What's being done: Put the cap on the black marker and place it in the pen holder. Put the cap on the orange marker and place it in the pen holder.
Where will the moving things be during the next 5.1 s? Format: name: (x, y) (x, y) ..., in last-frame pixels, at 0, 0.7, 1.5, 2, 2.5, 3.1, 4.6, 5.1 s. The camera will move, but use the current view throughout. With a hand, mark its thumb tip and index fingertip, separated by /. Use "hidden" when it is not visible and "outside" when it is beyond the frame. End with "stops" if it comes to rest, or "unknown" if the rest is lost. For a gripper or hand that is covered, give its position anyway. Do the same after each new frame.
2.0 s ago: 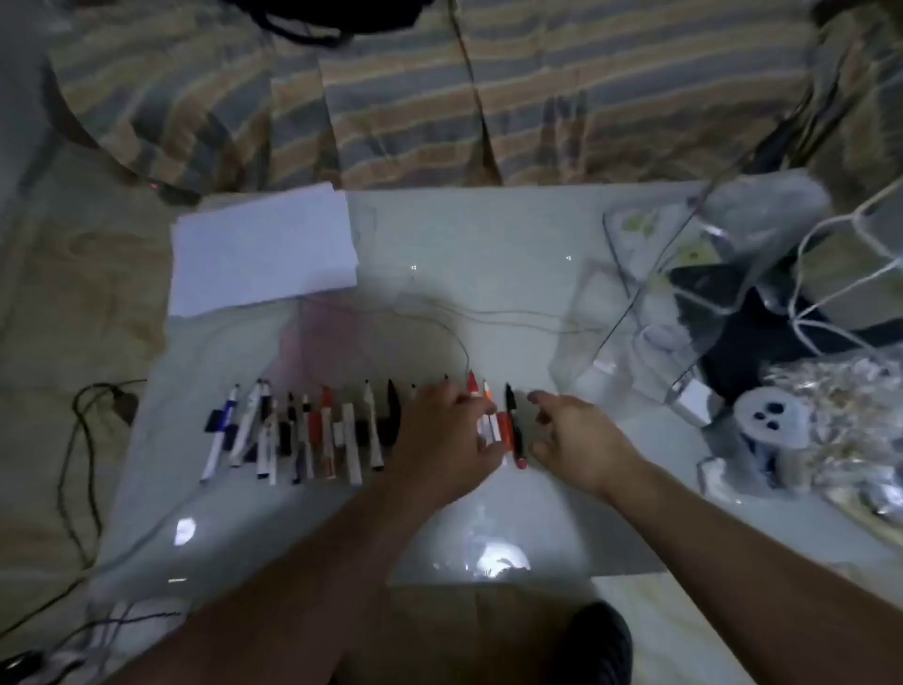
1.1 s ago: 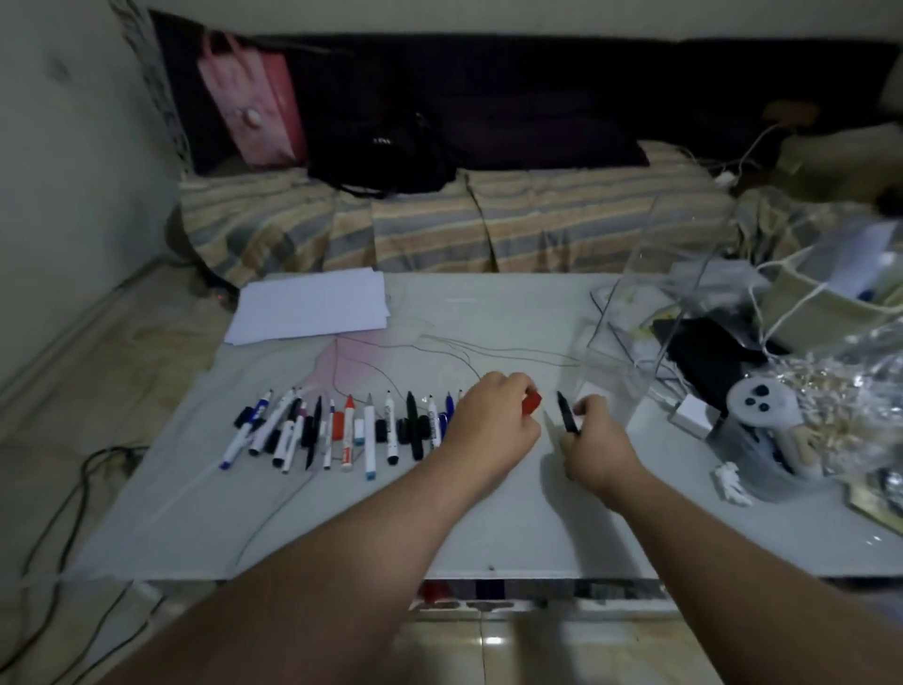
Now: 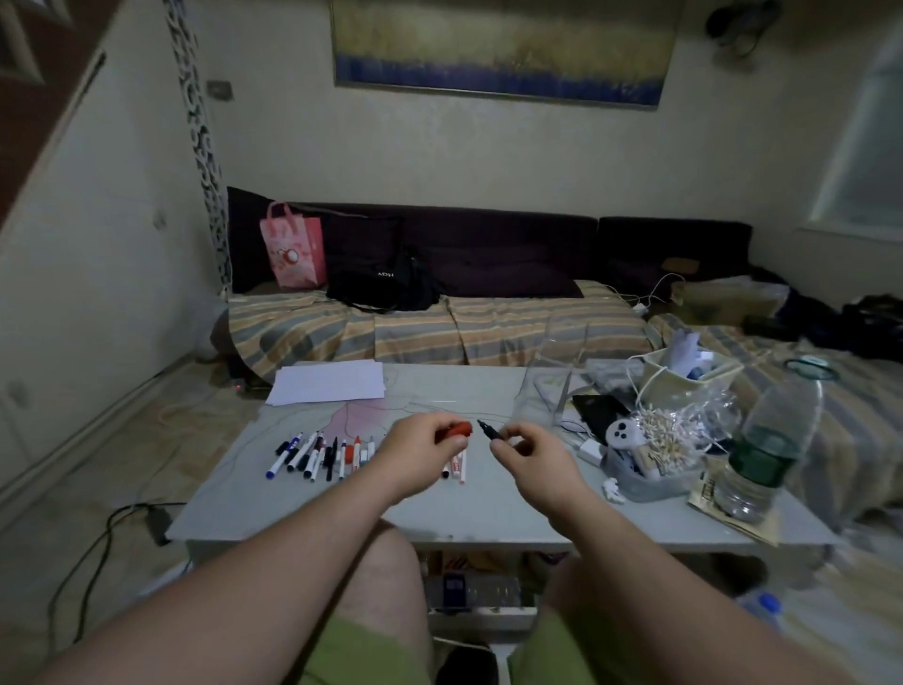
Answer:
black marker with red end: (497, 436) (507, 448) (470, 429) (537, 390) (527, 408) stops
red marker cap: (459, 429) (467, 438) (456, 430) (530, 384) (539, 400) (548, 416) stops
thin white marker with orange tip: (463, 468) (463, 468) (463, 468) (463, 468) (463, 468) (482, 451) (471, 421) (496, 435)
small white marker cap: hidden hidden hidden hidden hidden hidden (459, 418) (502, 398)
left hand: (464, 437)/(469, 424) (470, 442)/(483, 434) (454, 424)/(457, 441) (459, 425)/(465, 428) (465, 452)/(478, 452) (467, 451)/(469, 453) (463, 419)/(467, 412) (477, 397)/(483, 392)
right hand: (494, 439)/(495, 444) (496, 447)/(497, 448) (459, 431)/(468, 430) (533, 397)/(529, 389) (546, 395)/(542, 391) (478, 460)/(479, 467) (470, 419)/(476, 423) (483, 410)/(475, 417)

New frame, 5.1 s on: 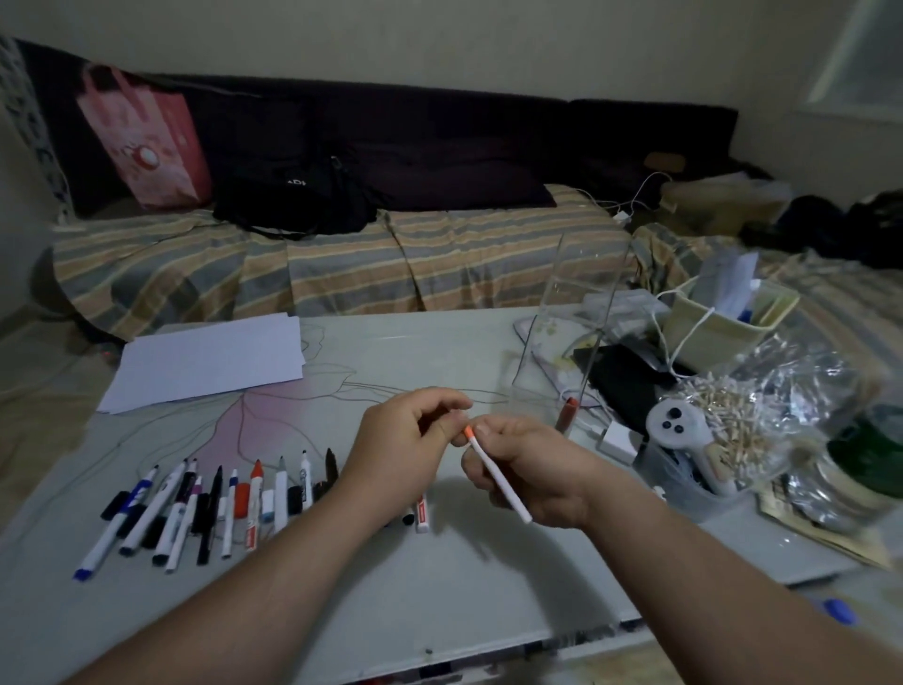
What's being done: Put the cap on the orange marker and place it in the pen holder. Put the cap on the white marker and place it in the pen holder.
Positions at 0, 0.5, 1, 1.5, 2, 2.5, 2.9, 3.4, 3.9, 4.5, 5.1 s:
thin white marker with orange tip: (498, 475) (582, 384) (539, 433) stops
small white marker cap: (501, 401) (571, 360) hidden hidden hidden hidden hidden hidden hidden hidden hidden
white marker with red-orange tip: (422, 513) (422, 513) (422, 513) (425, 466) (482, 435) (461, 440) (458, 437) (448, 428) (493, 449) (548, 385) (528, 423)
red-orange marker cap: hidden (408, 480) (409, 479) (413, 467) (417, 455) (415, 445) (438, 438) (434, 424) (474, 399) (560, 352) (519, 395)
left hand: (460, 412)/(471, 401) (400, 461)/(420, 457) (404, 467)/(419, 457) (413, 475)/(419, 472) (411, 469)/(423, 444) (407, 454)/(428, 440) (429, 435)/(441, 435) (437, 422)/(431, 436) (456, 406)/(453, 383) (479, 486)/(494, 486) (346, 454)/(385, 440)
right hand: (470, 428)/(457, 446) (565, 377)/(565, 378) (562, 391)/(548, 371) (424, 512)/(429, 511) (504, 467)/(490, 430) (470, 443)/(477, 448) (461, 443)/(463, 436) (445, 436)/(448, 431) (477, 422)/(476, 431) (558, 369)/(559, 346) (461, 449)/(442, 440)

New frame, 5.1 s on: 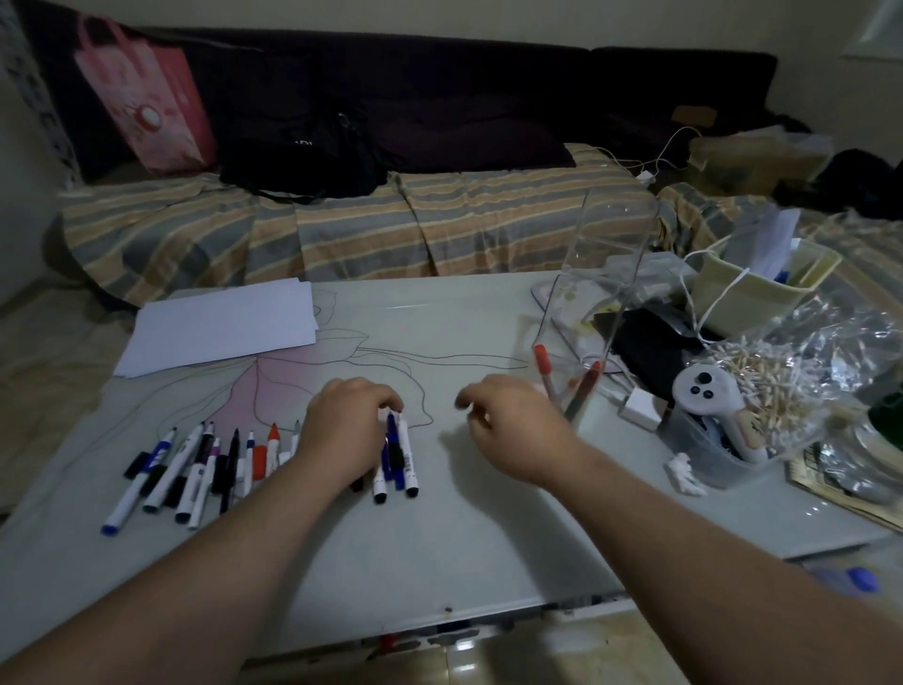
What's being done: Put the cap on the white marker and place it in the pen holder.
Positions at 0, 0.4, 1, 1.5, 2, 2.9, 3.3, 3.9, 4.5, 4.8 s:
white marker with black tip: (408, 458) (400, 433) (455, 442) (501, 405) (485, 381) (493, 386) (479, 375) (465, 390) (583, 332) (568, 384)
black marker cap: hidden (393, 445) (410, 417) (425, 393) (435, 388) (429, 393) (440, 376) (448, 386) (585, 303) (577, 348)
left hand: (363, 417)/(401, 403) (391, 438)/(402, 428) (432, 444)/(443, 426) (445, 388)/(432, 398) (436, 392)/(445, 394) (428, 389)/(429, 384) (433, 384)/(450, 380) (443, 387)/(437, 392) (464, 445)/(465, 451) (467, 462)/(467, 466)
right hand: (480, 413)/(460, 404) (418, 472)/(408, 472) (467, 469)/(471, 448) (510, 417)/(503, 415) (501, 383)/(499, 375) (502, 387)/(503, 383) (490, 379)/(489, 372) (462, 395)/(469, 395) (575, 323)/(579, 297) (590, 349)/(580, 341)

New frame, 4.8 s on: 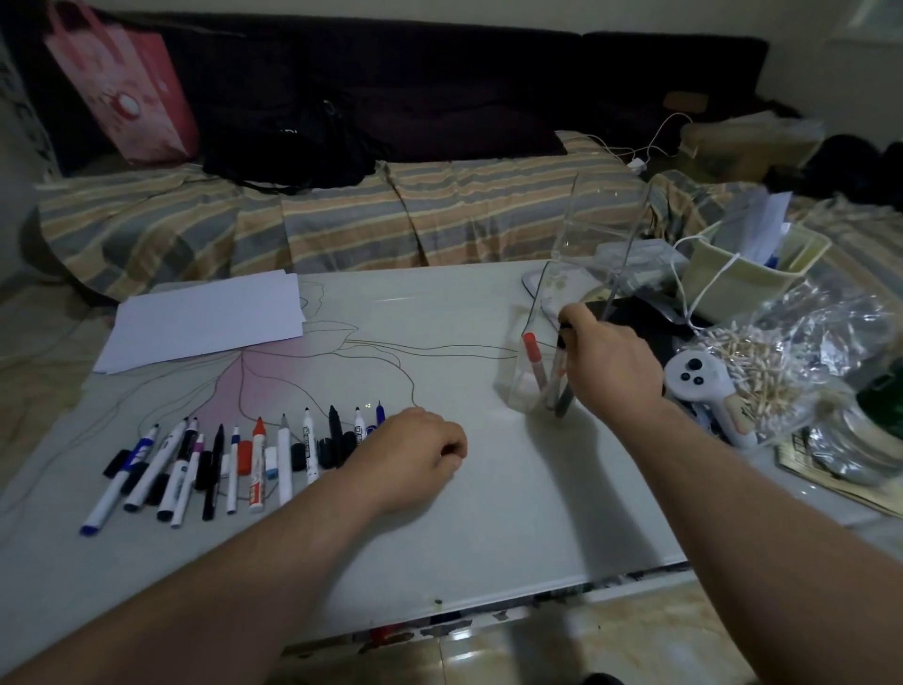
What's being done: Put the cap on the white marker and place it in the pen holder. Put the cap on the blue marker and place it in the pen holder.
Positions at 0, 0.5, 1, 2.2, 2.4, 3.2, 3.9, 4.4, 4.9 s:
black marker cap: (566, 336) (547, 340) stops
blue pen: (381, 415) (381, 415) (391, 434) (473, 402) (483, 376) (478, 382) (463, 385) (462, 384) (595, 305)
blue pen cap: hidden (373, 450) hidden (424, 427) (427, 405) (408, 374) (417, 379) (437, 379) (599, 280)
left hand: (456, 453)/(456, 458) (347, 406)/(374, 388) (389, 455)/(405, 438) (422, 431)/(427, 425) (420, 413)/(432, 408) (389, 371)/(403, 390) (416, 370)/(425, 381) (441, 379)/(441, 382) (485, 449)/(494, 438)
right hand: (580, 337)/(569, 329) (429, 423)/(413, 417) (423, 463)/(438, 449) (478, 398)/(477, 402) (486, 374)/(483, 380) (478, 376)/(480, 387) (462, 380)/(468, 386) (455, 385)/(449, 383) (591, 304)/(587, 305)

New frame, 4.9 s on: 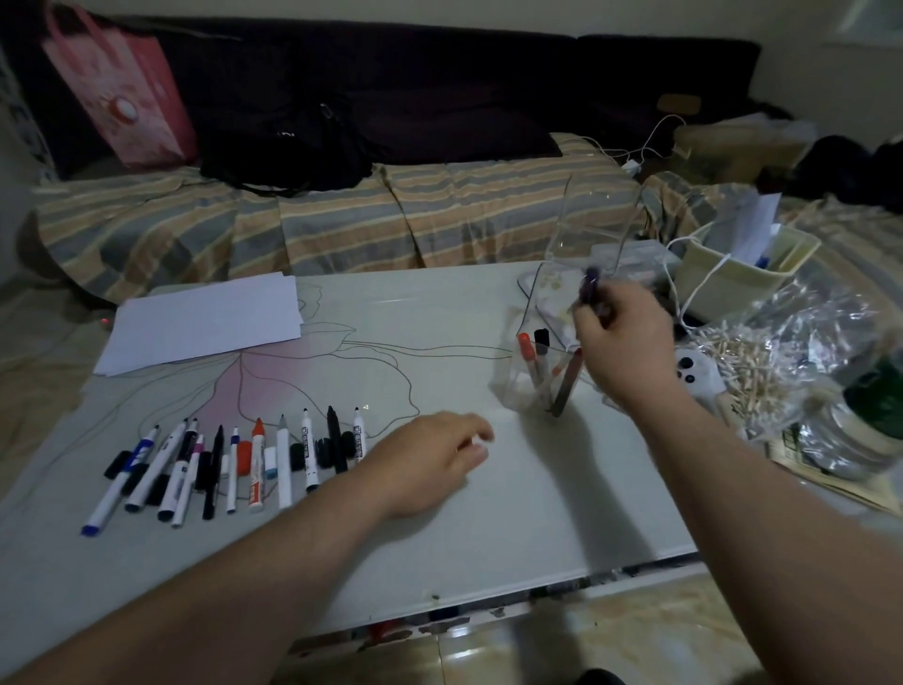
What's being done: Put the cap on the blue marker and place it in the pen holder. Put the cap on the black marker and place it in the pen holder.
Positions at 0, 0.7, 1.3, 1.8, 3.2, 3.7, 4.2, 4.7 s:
blue pen: (587, 305) (553, 365) stops
blue pen cap: (591, 281) (554, 342) stops
white marker with black tip: (358, 435) (358, 435) (360, 432) (444, 421) (429, 403) (447, 415) (588, 311) (577, 337)
black marker cap: (347, 445) (347, 445) (347, 445) (370, 427) (405, 405) (422, 416) (603, 267) (540, 328)
left hand: (481, 447)/(490, 437) (447, 463)/(465, 458) (337, 437)/(342, 421) (376, 436)/(374, 420) (409, 411)/(422, 394) (441, 411)/(441, 409) (511, 429)/(528, 411) (458, 437)/(475, 432)
right hand: (583, 304)/(580, 306) (581, 335)/(556, 303) (366, 474)/(368, 470) (463, 445)/(464, 425) (426, 402)/(443, 405) (446, 412)/(447, 415) (590, 298)/(611, 245) (540, 339)/(536, 328)

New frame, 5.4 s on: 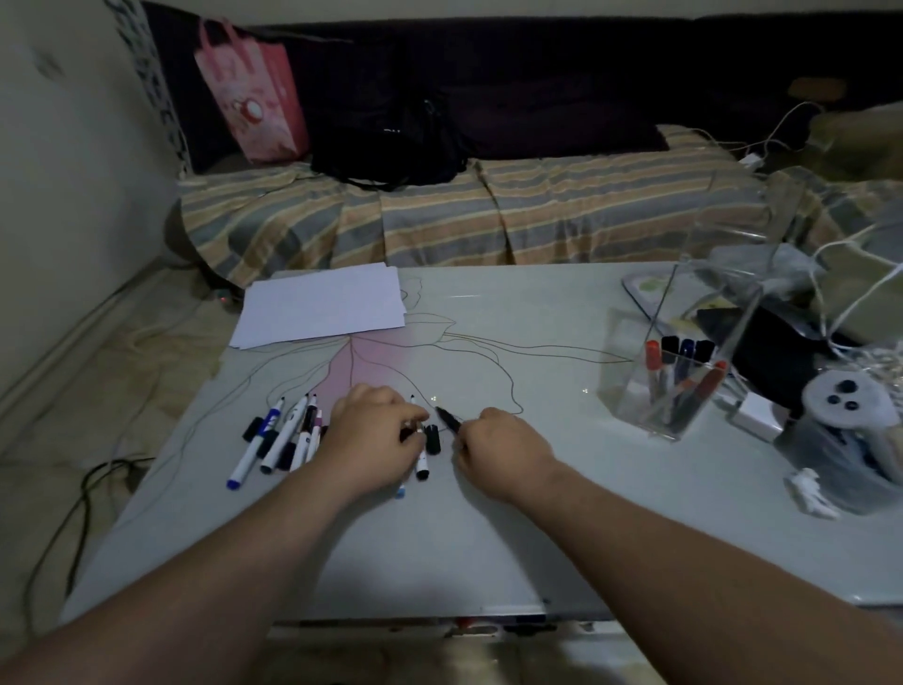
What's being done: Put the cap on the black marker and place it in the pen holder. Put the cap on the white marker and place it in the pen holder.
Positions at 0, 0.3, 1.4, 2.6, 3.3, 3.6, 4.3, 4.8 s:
black marker: (449, 419) (513, 429) (550, 410) (735, 309) (675, 358) (657, 372) stops
black marker cap: (432, 439) (440, 439) (510, 408) (774, 274) (699, 339) (677, 332) hidden hidden
white marker with black tip: (422, 459) (422, 459) (422, 459) (422, 459) (422, 459) (422, 459) (432, 423) (533, 439)
black marker cap: (420, 441) (420, 441) (420, 441) (420, 441) (420, 441) (420, 441) (418, 437) (455, 434)
left hand: (423, 428)/(429, 409) (453, 444)/(454, 429) (512, 415)/(522, 395) (636, 442)/(650, 442) (625, 455)/(642, 458) (602, 441)/(618, 441) (413, 423)/(423, 414) (451, 439)/(462, 422)
right hand: (462, 443)/(470, 443) (527, 446)/(530, 432) (537, 406)/(539, 401) (761, 292)/(770, 259) (719, 355)/(692, 336) (723, 345)/(698, 294) (432, 467)/(426, 443) (515, 459)/(532, 436)

